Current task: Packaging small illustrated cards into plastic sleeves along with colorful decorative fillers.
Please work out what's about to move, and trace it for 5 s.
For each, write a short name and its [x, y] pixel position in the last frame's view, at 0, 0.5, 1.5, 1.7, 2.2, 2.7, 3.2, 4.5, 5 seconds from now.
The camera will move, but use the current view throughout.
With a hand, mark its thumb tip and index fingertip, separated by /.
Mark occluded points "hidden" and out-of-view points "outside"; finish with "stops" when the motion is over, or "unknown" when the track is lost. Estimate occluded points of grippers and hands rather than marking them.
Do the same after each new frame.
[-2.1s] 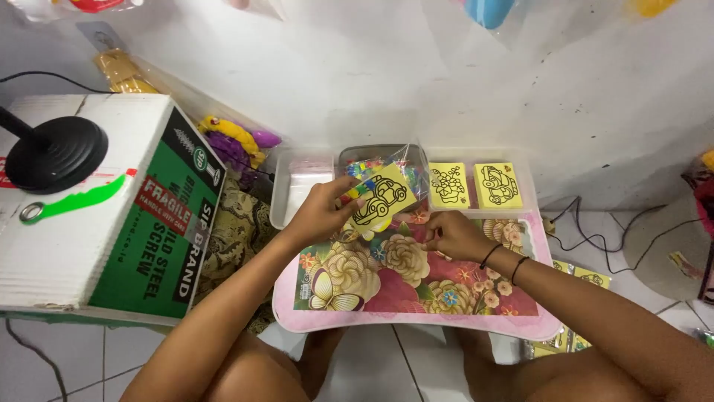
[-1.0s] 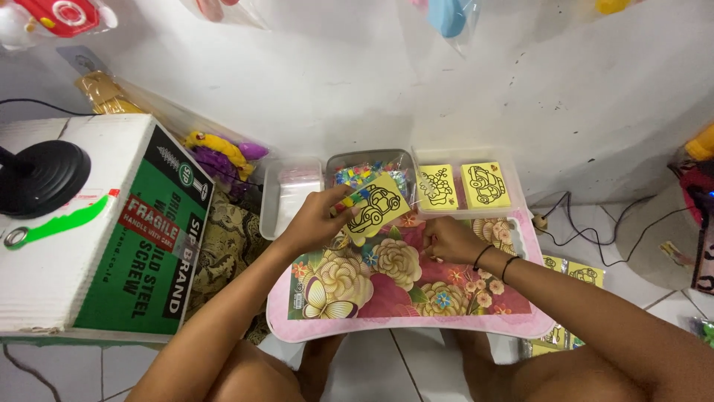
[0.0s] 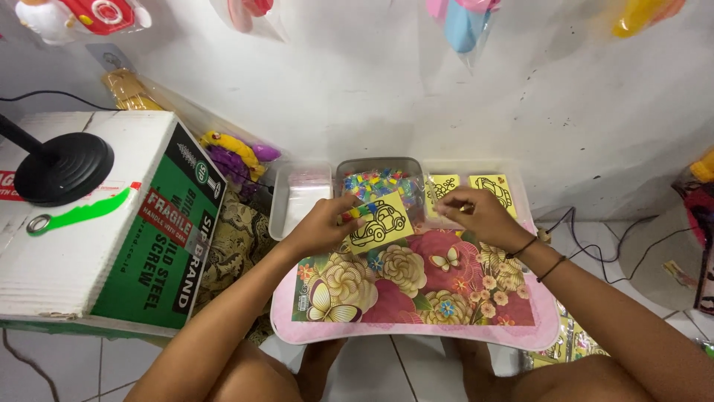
yellow car card with colorful filler in clear sleeve: [380, 221] [384, 231] [399, 247] [397, 250] [397, 251] [393, 246] stops
left hand: [359, 223]/[363, 210] [364, 230]/[370, 218] [380, 249]/[390, 236] [384, 253]/[389, 238] [388, 265]/[393, 250] [386, 256]/[391, 243] stops
right hand: [443, 212]/[438, 207] [446, 217]/[442, 209] [417, 251]/[425, 253] [413, 247]/[425, 252] [411, 252]/[411, 251] [421, 233]/[416, 225] [421, 233]/[418, 228] [416, 239]/[421, 241] [415, 241]/[417, 247]

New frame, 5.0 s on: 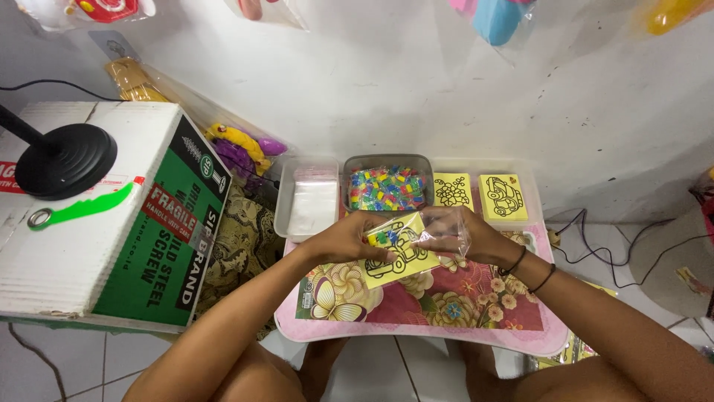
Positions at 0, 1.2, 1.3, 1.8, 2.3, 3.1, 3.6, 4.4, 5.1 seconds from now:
yellow car card with colorful filler in clear sleeve: [399, 249] [398, 250] [398, 250] [392, 244] [390, 241] [389, 218] [403, 220] stops
left hand: [390, 260]/[397, 246] [389, 260]/[395, 247] [389, 260]/[394, 246] [385, 256]/[391, 237] [383, 252]/[388, 234] [388, 230]/[386, 212] [384, 230]/[382, 218] [386, 231]/[384, 226] [384, 228]/[386, 219]
right hand: [424, 244]/[426, 250] [420, 247]/[409, 256] [423, 243]/[411, 257] [442, 198]/[416, 214] [441, 218]/[441, 223] [423, 228]/[417, 238] [426, 225]/[427, 233] stops

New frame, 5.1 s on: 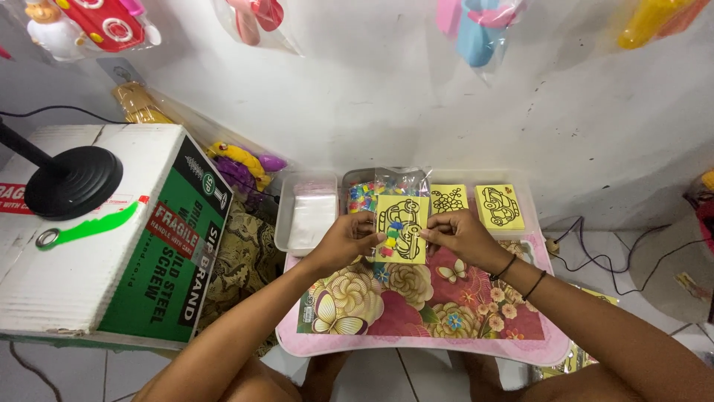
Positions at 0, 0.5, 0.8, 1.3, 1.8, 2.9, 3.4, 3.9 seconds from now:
left hand: [384, 236]/[386, 227] [377, 248]/[381, 215] [383, 246]/[387, 216] [384, 248]/[390, 219] [381, 255]/[394, 226] [380, 219]/[378, 213] [373, 212]/[380, 209] [372, 213]/[379, 211]
right hand: [427, 233]/[427, 238] [428, 227]/[423, 226] [426, 236]/[417, 224] [423, 234]/[418, 223] [420, 232]/[420, 207] [428, 233]/[418, 200] [424, 232]/[419, 228] [421, 232]/[415, 223]

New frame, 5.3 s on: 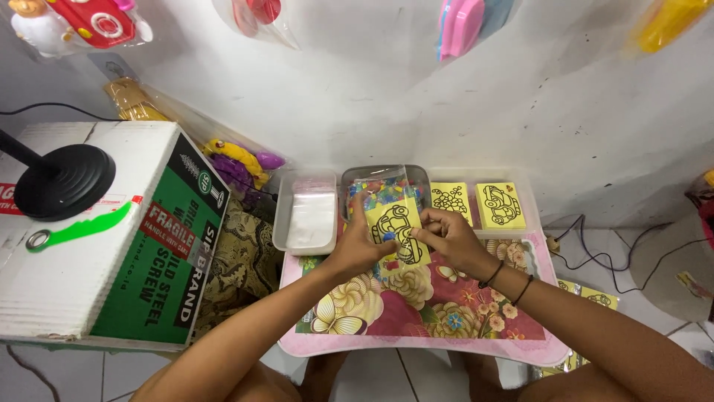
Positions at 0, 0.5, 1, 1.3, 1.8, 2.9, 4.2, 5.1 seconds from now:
yellow car card with colorful filler in clear sleeve: [397, 232] [396, 232] [394, 231] [399, 234] [399, 240] [401, 236] [407, 241] [405, 244]
left hand: [402, 249]/[377, 192] [406, 250]/[383, 185] [410, 249]/[382, 184] [385, 216]/[381, 197] [378, 212]/[379, 216] [383, 219]/[379, 216] [376, 247]/[377, 247] [378, 227]/[375, 229]
right hand: [416, 230]/[422, 235] [412, 227]/[418, 238] [411, 225]/[414, 228] [423, 227]/[423, 224] [421, 234]/[422, 201] [426, 222]/[421, 213] [434, 212]/[426, 211] [422, 227]/[421, 222]

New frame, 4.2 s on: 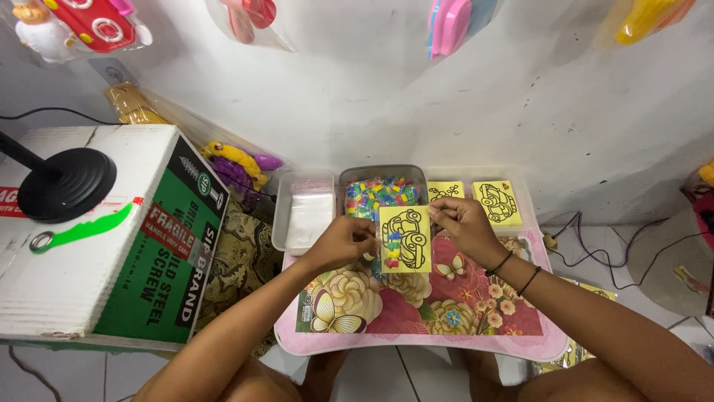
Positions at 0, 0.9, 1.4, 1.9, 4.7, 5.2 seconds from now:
yellow car card with colorful filler in clear sleeve: [405, 239] [403, 243] [532, 213] [653, 348] [556, 353] [553, 352]
left hand: [374, 245]/[375, 245] [376, 226]/[373, 227] [375, 240]/[374, 235] [325, 251]/[327, 247] unknown
right hand: [431, 210]/[423, 210] [419, 225]/[418, 220] [536, 189]/[541, 194] [663, 340]/[662, 336] [527, 326]/[542, 321] [524, 331]/[544, 321]

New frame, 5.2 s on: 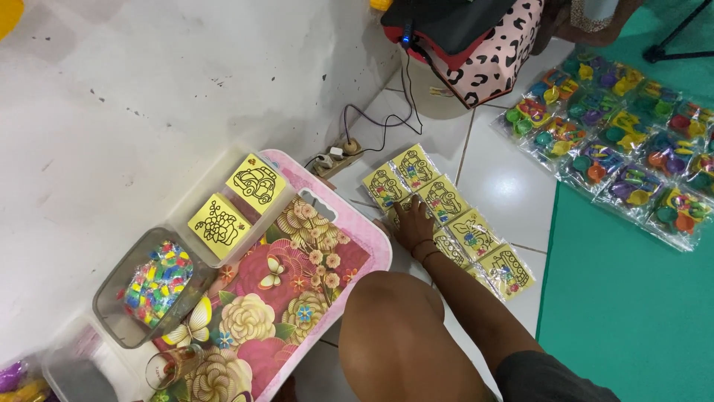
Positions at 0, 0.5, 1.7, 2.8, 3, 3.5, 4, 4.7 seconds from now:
empty clear plastic sleeve: hidden hidden [155, 327] [183, 304] [161, 324] [90, 346] [107, 347] [111, 343]
right hand: [390, 228]/[396, 205] [405, 194]/[412, 172] [260, 367]/[272, 361] outside [230, 388]/[246, 389] outside/[191, 367] [134, 328]/[136, 309] [138, 316]/[137, 316]

